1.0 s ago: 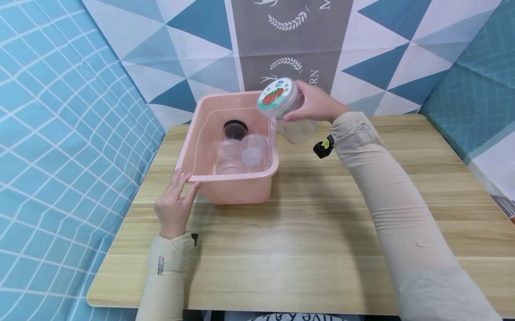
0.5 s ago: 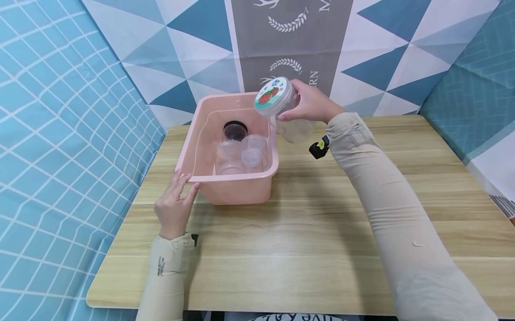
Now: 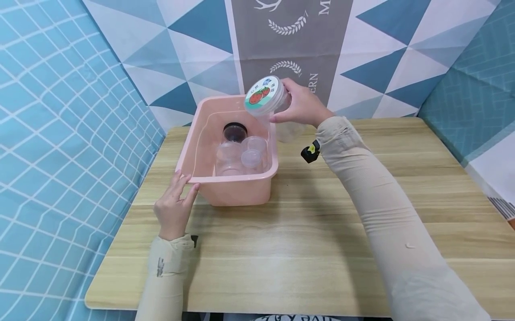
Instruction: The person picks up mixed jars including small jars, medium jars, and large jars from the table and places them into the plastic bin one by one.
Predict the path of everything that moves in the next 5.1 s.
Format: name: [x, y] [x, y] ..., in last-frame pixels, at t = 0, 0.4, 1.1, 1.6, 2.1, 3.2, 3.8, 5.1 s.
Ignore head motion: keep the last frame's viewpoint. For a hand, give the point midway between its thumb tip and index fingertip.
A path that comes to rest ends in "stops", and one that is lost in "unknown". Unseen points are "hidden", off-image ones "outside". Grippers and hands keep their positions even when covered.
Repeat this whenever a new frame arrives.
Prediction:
clear plastic jar with red fruit label on lid: [274, 110] [269, 111] [253, 114] [245, 115] [243, 111] [214, 105] [213, 115] [221, 132]
right hand: [267, 102] [262, 103] [250, 107] [241, 106] [238, 101] [203, 99] [203, 113] [213, 132]

